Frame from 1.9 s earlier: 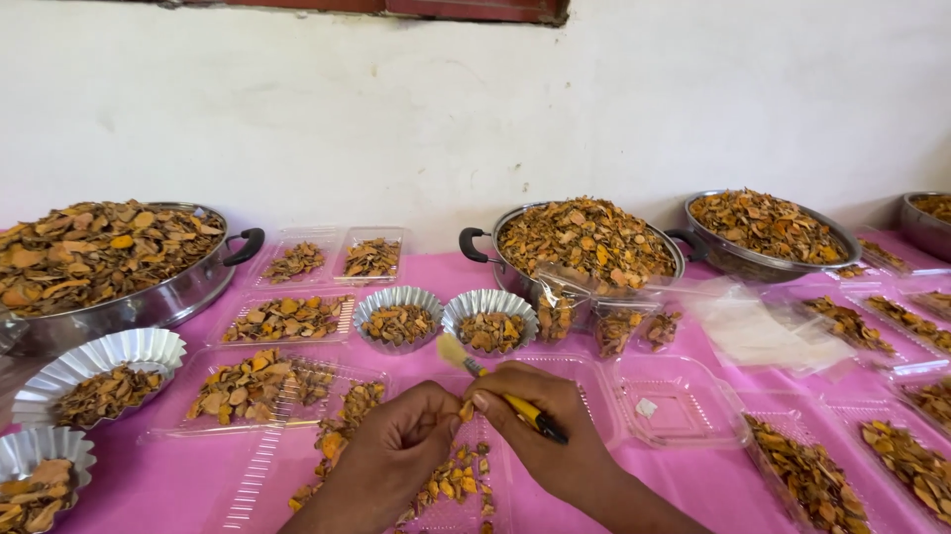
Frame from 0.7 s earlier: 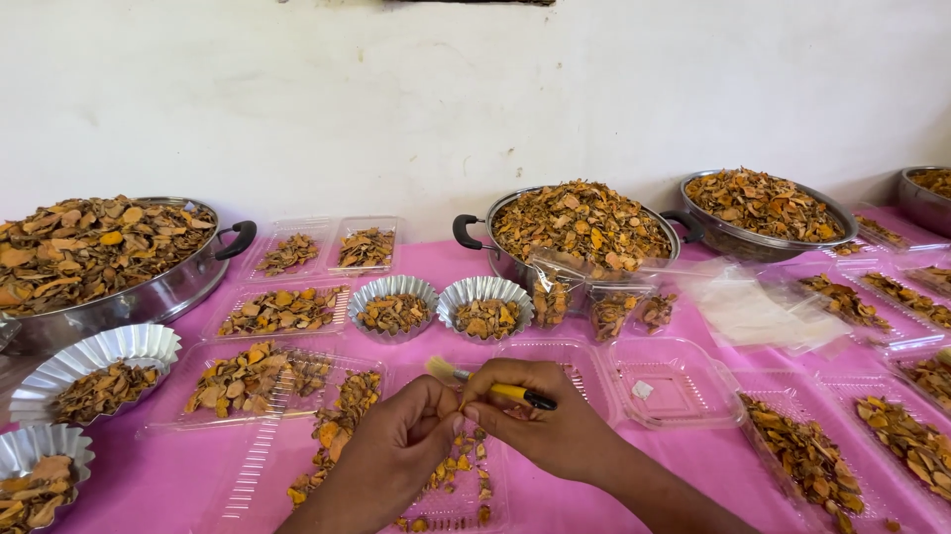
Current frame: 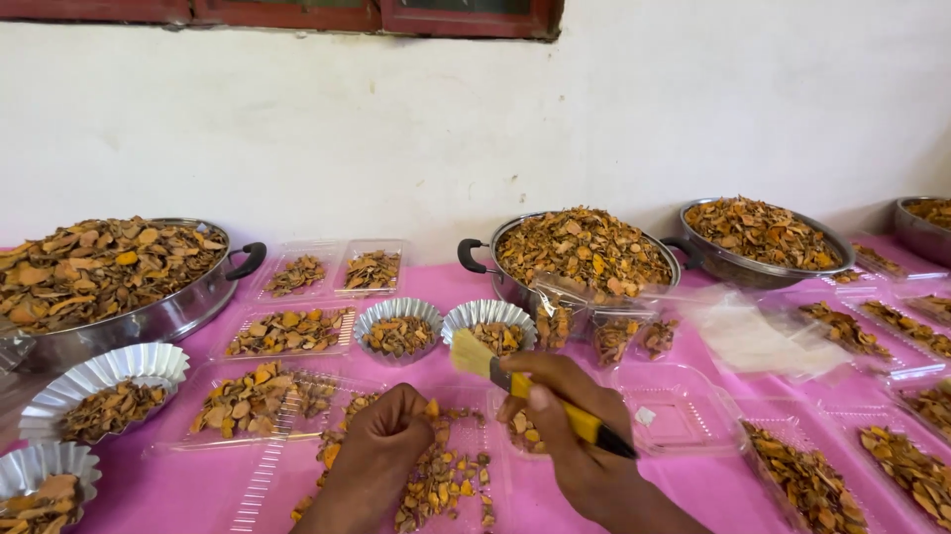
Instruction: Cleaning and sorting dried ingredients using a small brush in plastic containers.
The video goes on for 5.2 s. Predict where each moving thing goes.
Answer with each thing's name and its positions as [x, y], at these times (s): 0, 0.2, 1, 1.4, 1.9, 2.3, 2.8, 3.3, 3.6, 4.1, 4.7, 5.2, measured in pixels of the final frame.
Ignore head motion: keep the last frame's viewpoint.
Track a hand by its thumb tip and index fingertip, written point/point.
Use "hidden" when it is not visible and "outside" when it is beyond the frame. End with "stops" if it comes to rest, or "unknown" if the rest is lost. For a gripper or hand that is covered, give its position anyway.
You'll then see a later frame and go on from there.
small yellow-handled brush: [541, 396] [520, 443] [505, 418] [505, 409] [507, 417] [549, 413] [508, 411] [554, 370] [509, 415] [497, 425] [522, 411] [504, 451]
dried orange-brown slice: [432, 409] [428, 404] [449, 418] [464, 414] [457, 419] [430, 398] [454, 416] hidden hidden hidden hidden hidden
dried orange-brown slice: hidden hidden hidden hidden hidden hidden hidden hidden hidden [460, 438] [432, 416] [414, 406]
left hand: [425, 429]/[401, 438] [426, 423]/[405, 433] [442, 434]/[428, 442] [453, 426]/[455, 441] [452, 448]/[439, 453] [428, 411]/[420, 426] [448, 430]/[445, 443] [455, 487]/[494, 451] [437, 498]/[448, 501] [454, 443]/[443, 461] [431, 426]/[407, 443] [416, 414]/[429, 427]
right hand: [536, 392]/[505, 366] [509, 426]/[475, 428] [481, 428]/[453, 400] [472, 419]/[466, 418] [473, 417]/[460, 413] [530, 403]/[501, 380] [468, 419]/[455, 420] [520, 385]/[544, 393] [479, 419]/[485, 427] [462, 436]/[470, 445] [498, 403]/[485, 383] [477, 444]/[461, 441]

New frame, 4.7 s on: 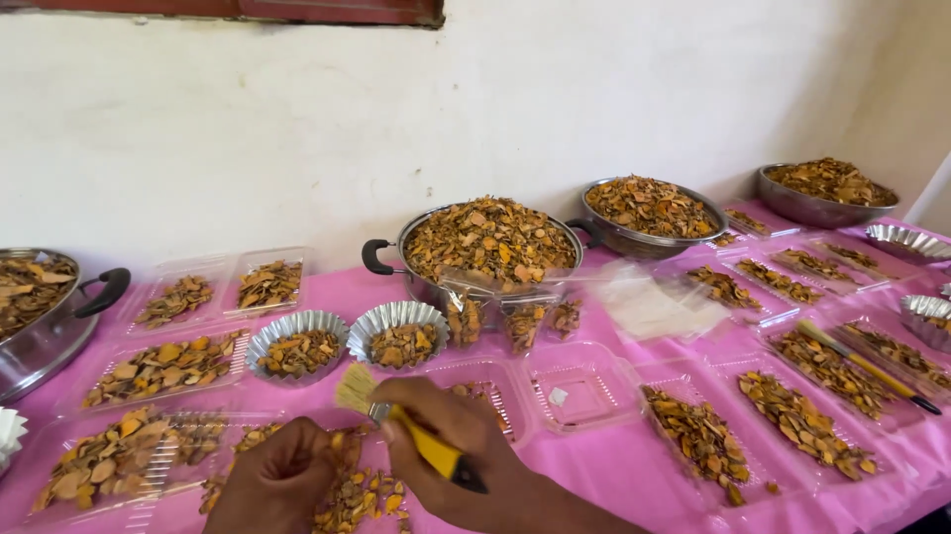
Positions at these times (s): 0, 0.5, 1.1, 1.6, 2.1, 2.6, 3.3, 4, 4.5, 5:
small yellow-handled brush: [412, 430] [401, 474] [396, 438] [398, 441] [469, 347] [412, 420] [401, 427] [413, 436] [415, 430] [411, 444]
dried orange-brown slice: [337, 441] [317, 432] [361, 448] hidden hidden hidden hidden hidden hidden hidden
dried orange-brown slice: hidden hidden hidden hidden hidden hidden [359, 438] [339, 434] [329, 429] [325, 430]
left hand: [338, 451]/[310, 476] [321, 441]/[336, 453] [365, 467]/[363, 475] [369, 466]/[348, 479] [348, 470]/[350, 438] [332, 479]/[348, 471] [354, 439]/[368, 447] [337, 442]/[321, 465] [325, 424]/[317, 455] [323, 424]/[323, 462]
right hand: [385, 426]/[369, 406] [370, 472]/[352, 472] [358, 450]/[354, 440] [356, 459]/[368, 465] [454, 357]/[443, 345] [412, 439]/[376, 426] [367, 449]/[369, 443] [395, 436]/[368, 413] [391, 425]/[370, 419] [386, 446]/[359, 448]

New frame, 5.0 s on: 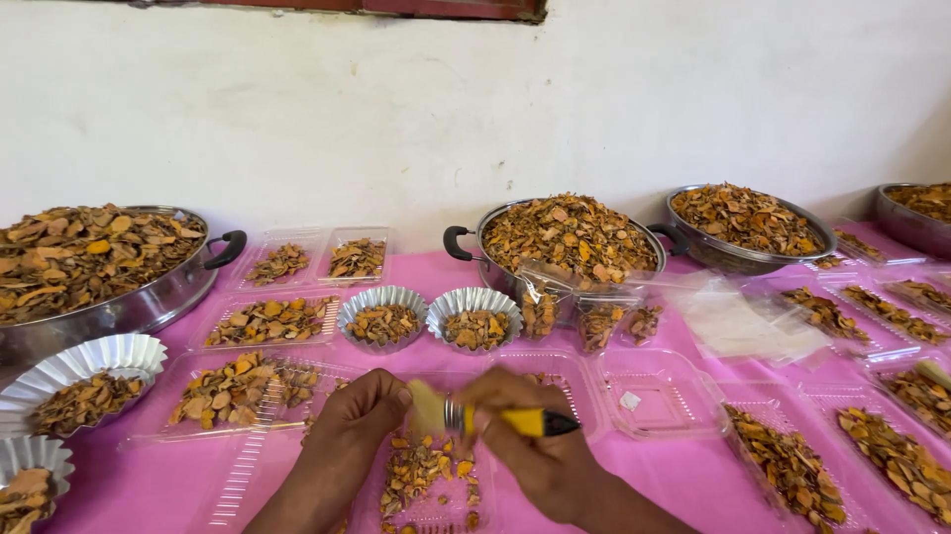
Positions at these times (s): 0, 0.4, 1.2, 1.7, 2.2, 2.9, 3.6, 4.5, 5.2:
small yellow-handled brush: [498, 418] [468, 413] [504, 404] [511, 439] [523, 370] [507, 390] [480, 411] [461, 437] [503, 401]
dried orange-brown slice: [410, 396] [432, 409] [431, 405] [420, 397] hidden hidden hidden hidden hidden
left hand: [409, 390]/[406, 424] [428, 408]/[412, 430] [420, 414]/[405, 430] [419, 395]/[405, 421] [437, 437]/[437, 429] [434, 447]/[427, 450] [412, 458]/[426, 437] [393, 472]/[398, 454] [418, 458]/[416, 450]
right hand: [475, 416]/[450, 414] [447, 427]/[432, 399] [473, 396]/[456, 365] [471, 428]/[458, 438] [494, 372]/[495, 378] [483, 396]/[465, 366] [454, 414]/[456, 409] [430, 447]/[428, 449] [477, 406]/[476, 413]

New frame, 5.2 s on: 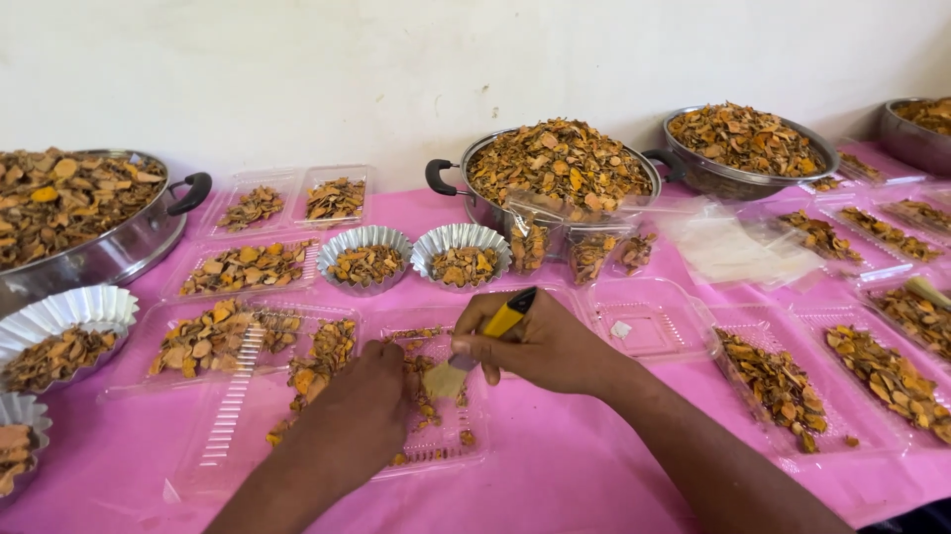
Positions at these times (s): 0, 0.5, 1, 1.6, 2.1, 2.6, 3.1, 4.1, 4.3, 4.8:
small yellow-handled brush: [484, 338] [489, 326] [482, 331] [479, 325] [504, 310] [517, 296] [569, 256] [444, 357] [452, 352] [458, 348]
left hand: [403, 399]/[402, 392] [425, 408]/[426, 399] [423, 402]/[409, 409] [403, 370]/[411, 387] [384, 329]/[377, 364] [404, 317]/[403, 347] [497, 342]/[501, 345] [410, 373]/[399, 387] [418, 370]/[401, 381] [418, 363]/[400, 385]
right hand: [457, 345]/[457, 352] [458, 328]/[463, 342] [452, 332]/[450, 341] [454, 327]/[449, 332] [499, 289]/[476, 303] [500, 280]/[489, 298] [563, 234]/[544, 242] [407, 382]/[404, 374] [416, 368]/[414, 373] [424, 351]/[419, 348]

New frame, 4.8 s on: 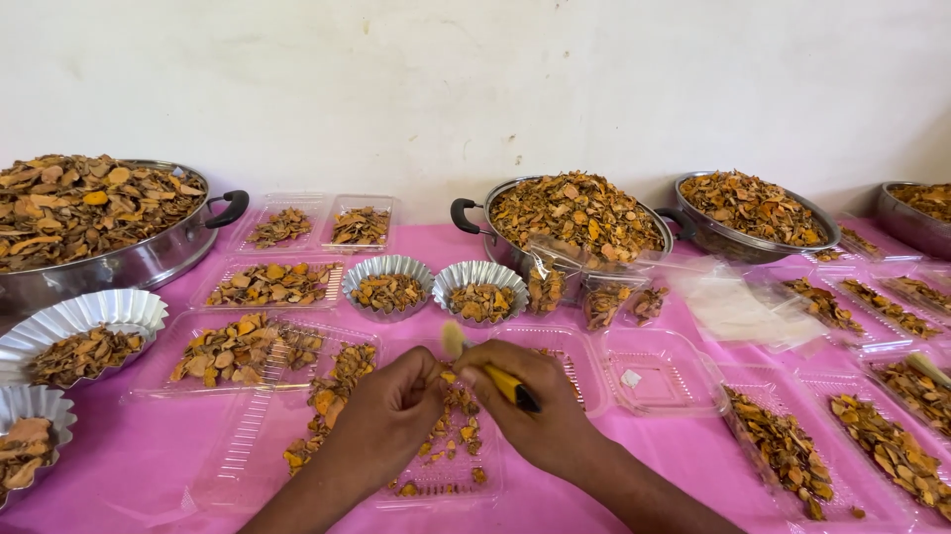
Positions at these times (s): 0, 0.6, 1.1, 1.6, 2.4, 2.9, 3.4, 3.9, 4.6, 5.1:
small yellow-handled brush: [493, 375] [499, 412] [510, 367] [496, 374] [523, 378] [489, 378] [551, 328] [528, 362] [526, 393] [498, 383]
dried orange-brown slice: [449, 377] [423, 367] [433, 369] [451, 381] [418, 353] [451, 378] hidden hidden hidden hidden
left hand: [445, 389]/[427, 408] [417, 378]/[402, 392] [427, 381]/[406, 397] [447, 383]/[447, 394] [412, 358]/[410, 377] [443, 387]/[434, 405] [466, 434]/[467, 443] [438, 364]/[407, 399] [418, 344]/[436, 365] [445, 367]/[446, 396]
right hand: [461, 375]/[455, 372] [473, 408]/[454, 391] [489, 367]/[461, 343] [452, 386]/[452, 385] [504, 362]/[475, 347] [450, 386]/[448, 377] [527, 317]/[531, 333] [491, 351]/[478, 340] [494, 366]/[480, 368] [456, 383]/[447, 361]

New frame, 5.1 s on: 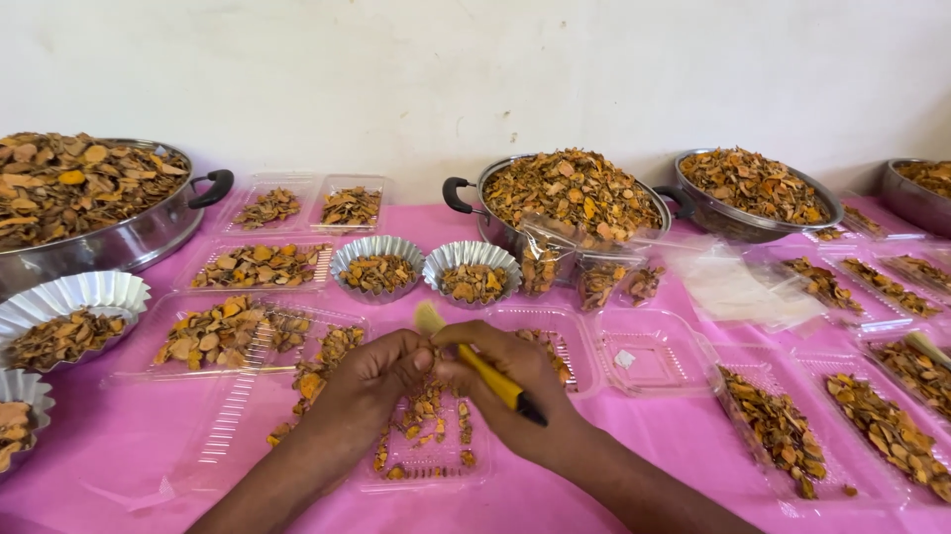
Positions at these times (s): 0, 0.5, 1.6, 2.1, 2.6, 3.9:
small yellow-handled brush: [481, 368] [532, 312] [493, 355] [528, 355] [522, 375] [536, 353]
dried orange-brown slice: hidden hidden [438, 348] [422, 351] [421, 343] [421, 339]
left hand: [430, 351]/[431, 380] [423, 404]/[416, 402] [424, 342]/[409, 378] [420, 340]/[397, 376] [418, 339]/[408, 371] [414, 339]/[409, 369]
right hand: [438, 368]/[429, 345] [516, 304]/[509, 298] [454, 353]/[453, 354] [487, 342]/[477, 317] [472, 371]/[459, 366] [498, 336]/[480, 320]

